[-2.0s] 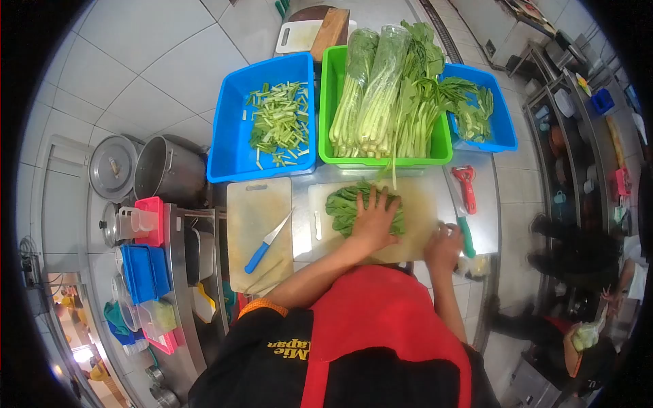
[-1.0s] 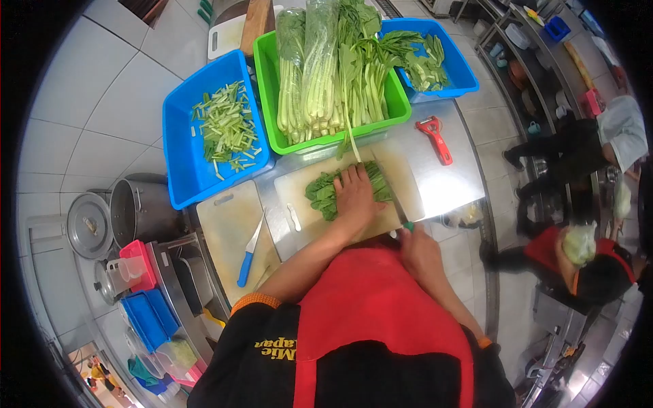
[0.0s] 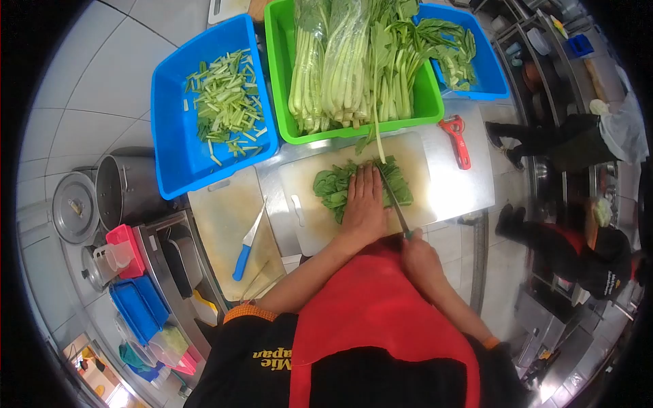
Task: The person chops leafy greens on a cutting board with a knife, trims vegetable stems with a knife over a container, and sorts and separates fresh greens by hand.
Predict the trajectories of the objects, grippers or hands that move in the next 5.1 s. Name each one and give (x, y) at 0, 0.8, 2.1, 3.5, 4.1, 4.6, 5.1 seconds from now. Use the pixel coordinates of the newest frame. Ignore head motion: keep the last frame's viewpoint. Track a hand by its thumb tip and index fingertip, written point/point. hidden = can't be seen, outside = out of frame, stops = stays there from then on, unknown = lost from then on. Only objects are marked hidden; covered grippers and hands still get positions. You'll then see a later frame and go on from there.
green-handled knife: (397, 208) (399, 239) (369, 197) (365, 225) (355, 221) (361, 224) (381, 250)
left hand: (389, 204)/(375, 166) (382, 196)/(372, 160) (372, 209)/(350, 173) (357, 218)/(328, 173) (348, 214)/(332, 183) (340, 204)/(326, 179) (332, 199)/(321, 173)
right hand: (405, 239)/(414, 239) (406, 277)/(415, 276) (381, 225)/(388, 221) (377, 256)/(386, 253) (367, 249)/(375, 245) (375, 252)/(380, 246) (399, 279)/(408, 270)

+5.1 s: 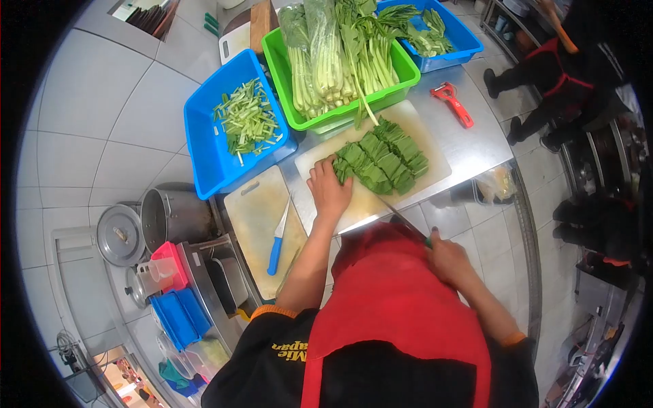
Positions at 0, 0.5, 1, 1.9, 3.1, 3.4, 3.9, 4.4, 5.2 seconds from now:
green-handled knife: (405, 220) (411, 195) (445, 145) (442, 137) (432, 137) stops
pale green stem piece: hidden hidden hidden hidden hidden hidden (230, 122) (189, 163) (273, 302)
left hand: (347, 177)/(331, 153) (311, 184)/(311, 177) (341, 141)/(338, 141) (342, 142)/(340, 140) (248, 128)/(250, 124) (236, 111)/(234, 108) (232, 129)/(232, 124) (186, 166)/(199, 170) (272, 301)/(271, 290)
right hand: (429, 246)/(438, 236) (422, 218)/(429, 218) (457, 181)/(461, 158) (451, 163)/(454, 146) (445, 19)/(442, 2) (429, 72)/(431, 56) (467, 148)/(469, 133) (455, 128)/(453, 112) (251, 141)/(257, 147)

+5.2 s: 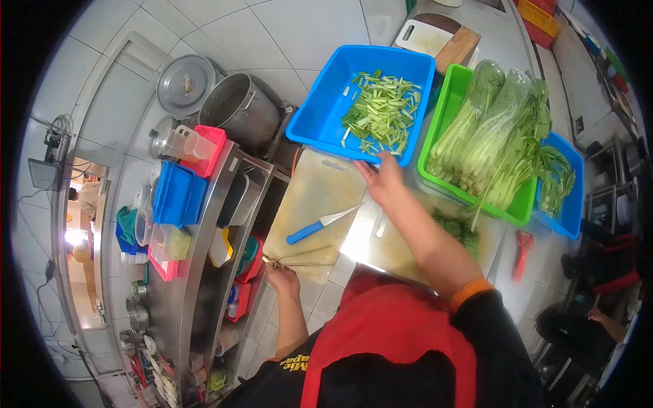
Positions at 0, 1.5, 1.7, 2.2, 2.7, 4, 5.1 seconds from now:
green-handled knife: (495, 265) (495, 265) (495, 265) (490, 273) (388, 221) (304, 167) (377, 152)
large blue tub of chopped stems: (365, 105) (348, 155) (350, 161) stops
pale green stem piece: (267, 259) (254, 207) (248, 211) (284, 180) (341, 180) (331, 172) hidden
left hand: (267, 258)/(273, 249) (255, 206)/(269, 195) (249, 214)/(262, 205) (285, 178)/(283, 166) (335, 172)/(338, 163) (326, 164)/(324, 160) (346, 124)/(348, 118)
right hand: (378, 142)/(375, 146) (368, 224)/(360, 217) (390, 273)/(390, 261) (481, 295)/(499, 278) (394, 235)/(393, 214) (338, 189)/(334, 163) (389, 171)/(371, 164)

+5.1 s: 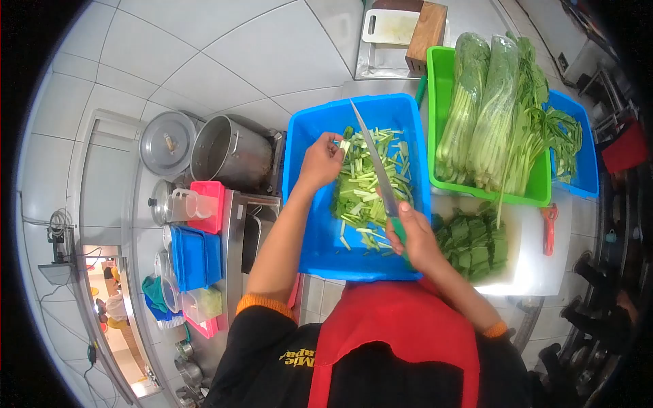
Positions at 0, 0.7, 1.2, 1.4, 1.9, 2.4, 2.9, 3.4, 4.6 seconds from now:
green-handled knife: (384, 184) (353, 229) (311, 233) (309, 235) (324, 209) (405, 193) (404, 195) (417, 191) (368, 223)
pale green stem piece: (343, 146) (346, 208) (348, 224) (349, 225) (362, 231) hidden hidden hidden hidden
left hand: (341, 149)/(340, 142) (338, 197)/(334, 194) (339, 204)/(340, 205) (334, 205)/(338, 208) (346, 217)/(354, 210) (363, 195)/(366, 178) (364, 174)/(373, 159) (357, 191)/(355, 191) (338, 198)/(346, 190)
right hand: (401, 201)/(380, 193) (378, 229)/(370, 197) (368, 245)/(356, 214) (366, 246)/(354, 214) (365, 236)/(371, 191) (400, 204)/(400, 182) (404, 200)/(399, 182) (411, 201)/(402, 185) (387, 235)/(371, 201)

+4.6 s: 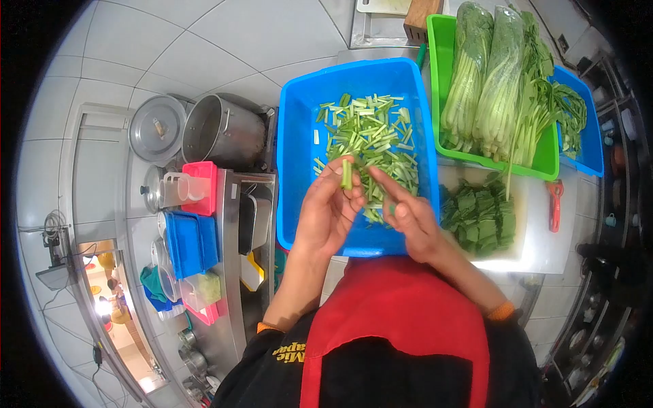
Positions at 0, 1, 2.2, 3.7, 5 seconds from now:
green-handled knife: (380, 186) (437, 153) (434, 154) (340, 185) (335, 187)
left hand: (338, 165)/(346, 156) (367, 186)/(370, 174) (374, 195)/(372, 185) (353, 178)/(346, 160) (354, 185)/(351, 172)
right hand: (395, 204)/(375, 168) (439, 165)/(407, 159) (436, 165)/(409, 163) (380, 208)/(367, 176) (378, 209)/(364, 174)

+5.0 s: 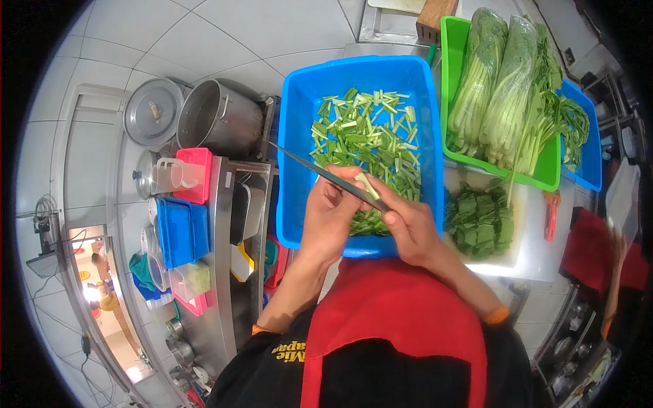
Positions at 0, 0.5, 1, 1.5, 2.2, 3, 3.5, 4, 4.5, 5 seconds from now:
green-handled knife: (342, 184) (340, 189) (340, 185) (342, 175) (423, 152) (407, 143) (353, 177) (353, 180) (351, 180) (356, 175)
pale green stem piece: (366, 186) (366, 187) (370, 191) (377, 200) hidden hidden hidden hidden hidden hidden
pale green stem piece: hidden hidden hidden hidden hidden (364, 165) (361, 175) (366, 180) (375, 189) (382, 199)
left hand: (361, 183)/(359, 169) (358, 183)/(357, 168) (356, 183)/(357, 173) (361, 186)/(370, 178) (400, 116)/(409, 107) (369, 163)/(378, 170) (358, 165)/(357, 155) (360, 167)/(357, 160) (362, 176)/(368, 168) (369, 186)/(377, 178)
right hand: (385, 210)/(373, 172) (382, 212)/(379, 163) (384, 210)/(374, 166) (383, 206)/(383, 159) (412, 177)/(418, 155) (407, 176)/(398, 158) (393, 204)/(378, 172) (393, 207)/(377, 173) (392, 208)/(379, 167) (394, 205)/(388, 158)

